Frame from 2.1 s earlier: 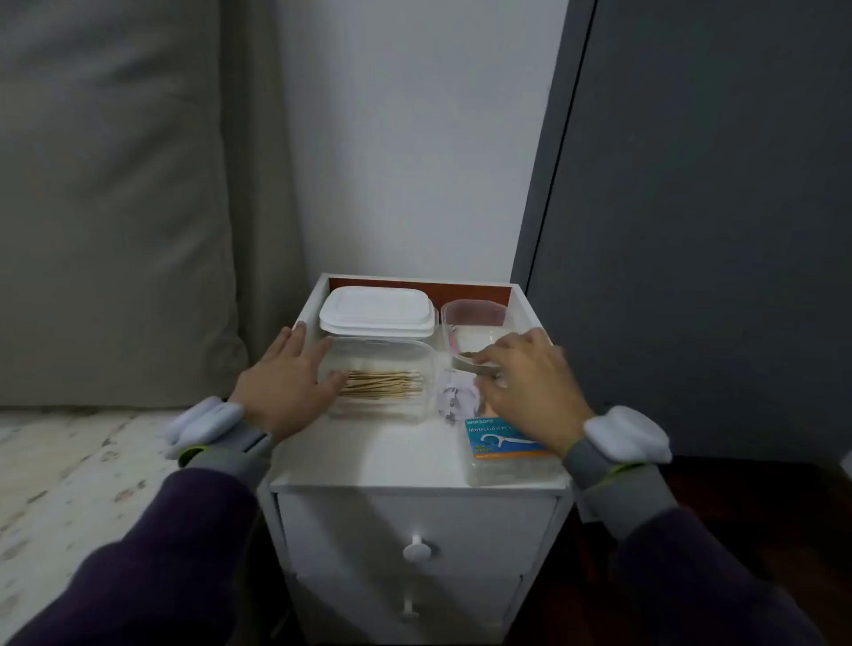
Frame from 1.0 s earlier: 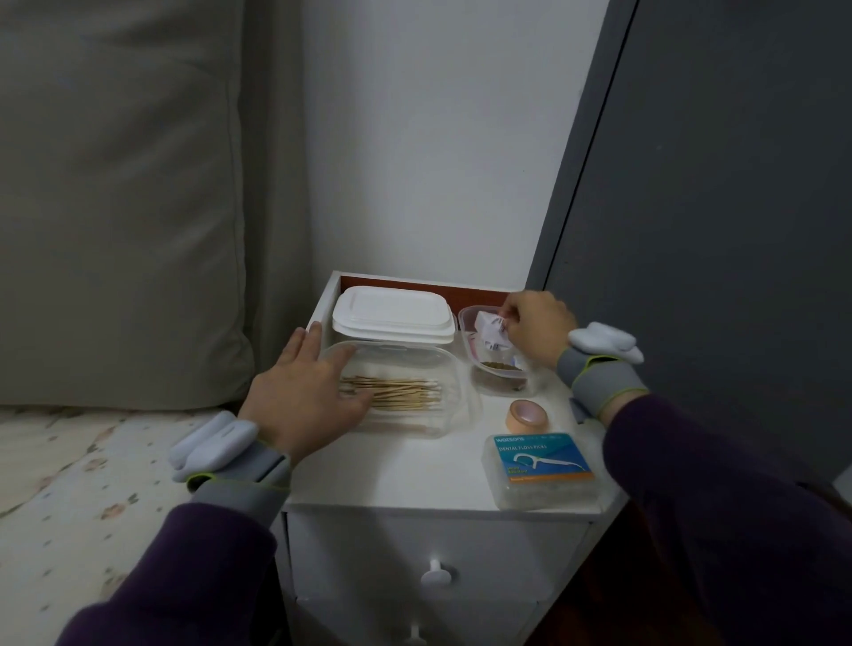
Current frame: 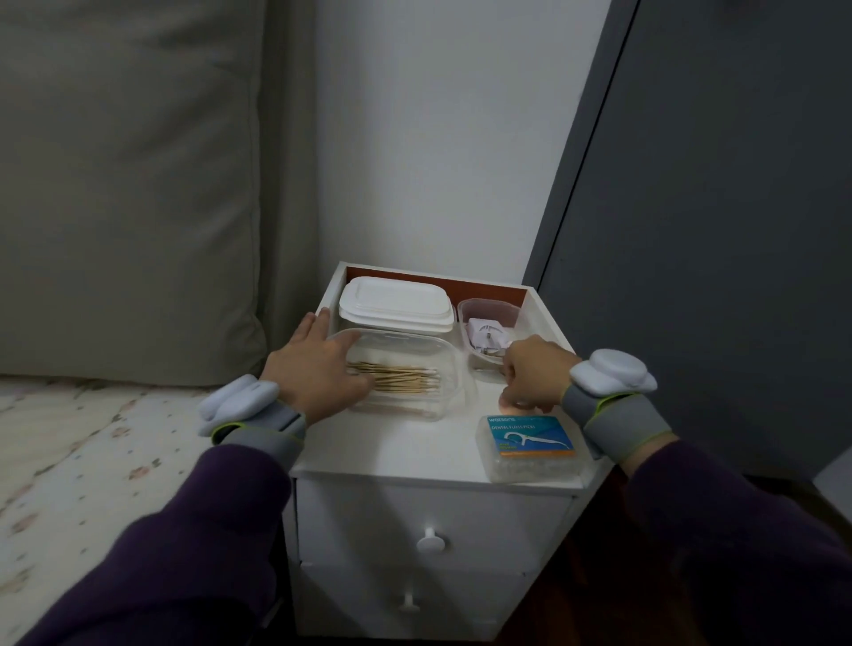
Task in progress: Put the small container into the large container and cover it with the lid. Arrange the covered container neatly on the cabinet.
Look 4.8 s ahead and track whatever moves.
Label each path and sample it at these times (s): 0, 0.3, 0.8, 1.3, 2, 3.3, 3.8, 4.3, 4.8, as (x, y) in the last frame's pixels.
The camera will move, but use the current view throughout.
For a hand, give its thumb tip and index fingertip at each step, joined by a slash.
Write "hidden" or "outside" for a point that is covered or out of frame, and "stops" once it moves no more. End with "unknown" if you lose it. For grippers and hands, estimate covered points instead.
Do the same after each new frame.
peach tape roll: (516, 404) (499, 367) (424, 395) (430, 418) stops
large white lid: (395, 300) (395, 300) (395, 300) (388, 299) (415, 251) (403, 375) stops
small white lid: hidden hidden hidden hidden (399, 304) (399, 304) (399, 304) (393, 302) (498, 267)
left hand: (374, 365)/(363, 316) (373, 369)/(364, 317) (375, 369)/(365, 316) (375, 370)/(365, 315) (349, 314)/(336, 266) (388, 363)/(378, 335) (404, 370)/(384, 331) (411, 369)/(388, 332) (471, 278)/(461, 292)
right hand: (505, 398)/(515, 388) (487, 343)/(489, 345) (410, 376)/(402, 368) (415, 312)/(417, 303) (454, 229)/(447, 226) (423, 366)/(428, 341) (421, 365)/(426, 347) (428, 313)/(424, 305) (531, 277)/(533, 271)

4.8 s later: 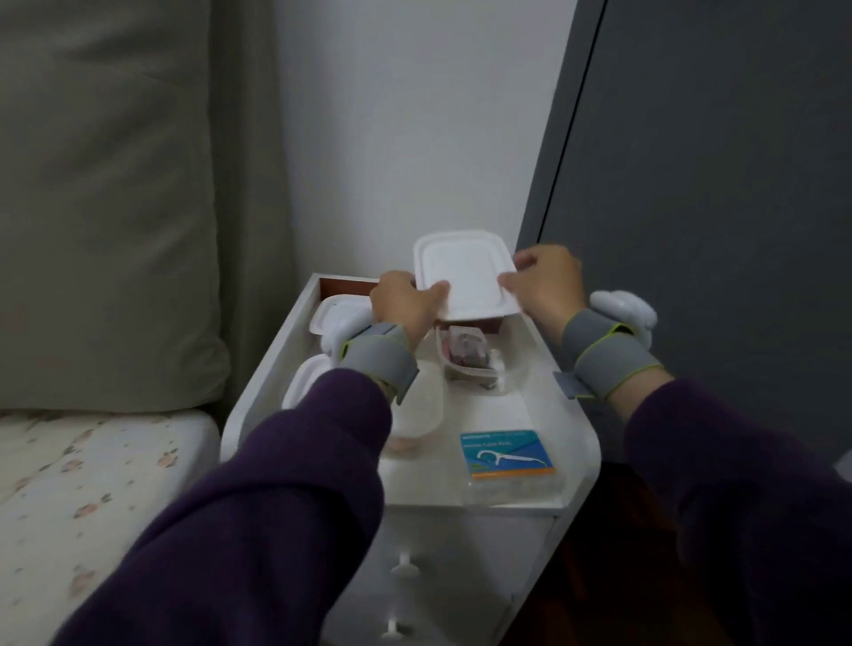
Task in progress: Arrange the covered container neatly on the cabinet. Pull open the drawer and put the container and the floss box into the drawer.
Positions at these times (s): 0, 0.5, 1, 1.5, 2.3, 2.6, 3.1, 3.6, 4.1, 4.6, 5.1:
peach tape roll: (397, 445) (397, 445) (397, 445) (397, 445) (397, 445) (397, 445) (397, 445) (395, 532) outside hidden hidden
large white lid: (386, 400) (386, 400) (386, 400) (386, 400) (386, 400) (386, 400) (386, 400) (352, 416) outside (328, 599) outside
clear container of cotton swabs: (402, 442) (402, 442) (402, 442) (402, 442) (402, 442) (402, 442) (402, 442) (347, 449) outside (351, 568) (354, 588)
small white lid: (466, 274) (474, 338) (468, 327) (469, 321) (477, 352) (477, 352) (477, 352) (477, 352) (477, 352) (477, 352) (484, 347)
floss box with blue label: (509, 465) (509, 465) (509, 465) (509, 465) (475, 435) (498, 464) stops
white drawer with knob: (410, 554) (410, 554) (410, 554) (410, 554) (405, 556) (400, 575) outside outside stops
left hand: (438, 287)/(431, 302) (449, 335)/(428, 337) (482, 351)/(461, 313) (480, 354)/(457, 318) (417, 572)/(421, 550) (401, 619)/(420, 610) outside outside outside outside outside
right hand: (503, 283)/(505, 277) (518, 335)/(521, 321) (456, 317)/(454, 302) (456, 322)/(460, 307) (489, 440)/(470, 413) (434, 593)/(416, 531) outside (394, 435)/(387, 412) outside/(390, 633) (402, 573)/(379, 559) (423, 378)/(431, 353)

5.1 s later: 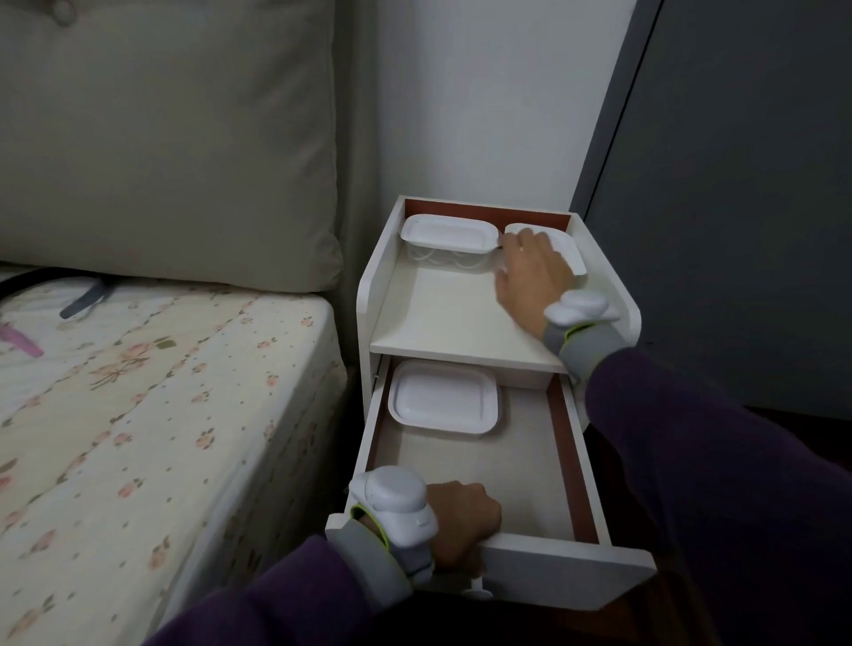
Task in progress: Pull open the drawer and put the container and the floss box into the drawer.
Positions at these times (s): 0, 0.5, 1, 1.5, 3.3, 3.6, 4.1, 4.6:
small white lid: (551, 246) (539, 244) (500, 231) (424, 401) (444, 391) stops
small pinkish container: (534, 275) (525, 270) (493, 258) (424, 450) (438, 422) stops
lidded clear container with cable: (450, 241) (450, 241) (450, 241) (450, 241) (446, 255) (454, 287) (424, 461) (442, 472)
left hand: (479, 553)/(474, 525) (474, 552)/(472, 526) (478, 561)/(471, 529) (479, 557)/(472, 525) (477, 548)/(480, 525) (481, 558)/(482, 525) (484, 540)/(493, 503) (478, 552)/(480, 519)
right hand: (500, 267)/(506, 251) (528, 269)/(531, 253) (525, 263)/(529, 256) (485, 438)/(483, 433) (476, 269)/(468, 255) (480, 287)/(478, 277) (469, 506)/(456, 494) (457, 436)/(440, 425)

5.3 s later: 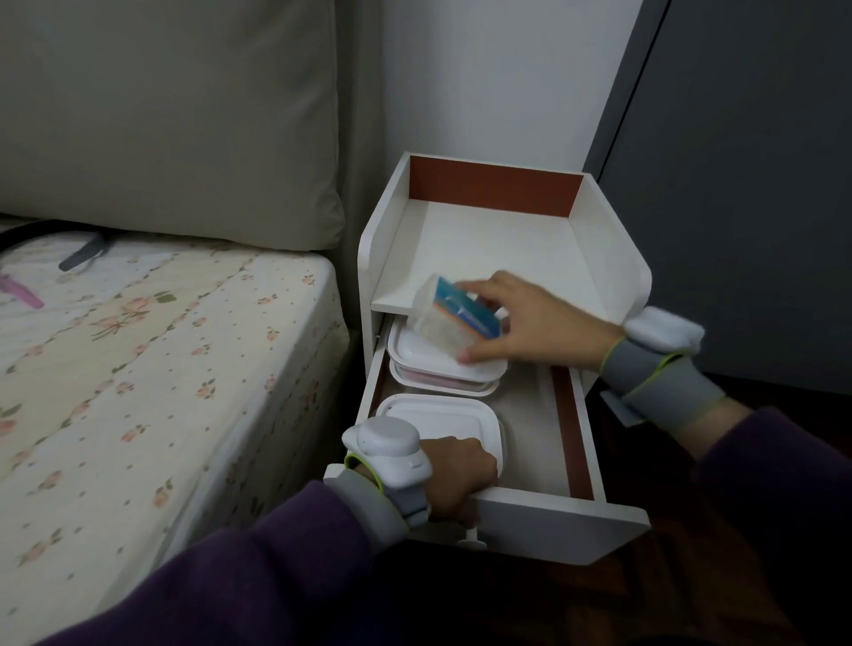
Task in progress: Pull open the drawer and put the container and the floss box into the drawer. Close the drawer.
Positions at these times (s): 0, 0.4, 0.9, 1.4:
floss box with blue label: (455, 320) (429, 425) (443, 394) (443, 394)
white drawer with knob: (479, 522) (478, 522) (483, 483) (480, 401)
left hand: (481, 505)/(478, 478) (483, 503)/(487, 472) (502, 471)/(485, 438) (462, 379)/(452, 289)
right hand: (453, 364)/(445, 292) (445, 438)/(420, 395) (510, 478)/(496, 441) (503, 383)/(515, 298)

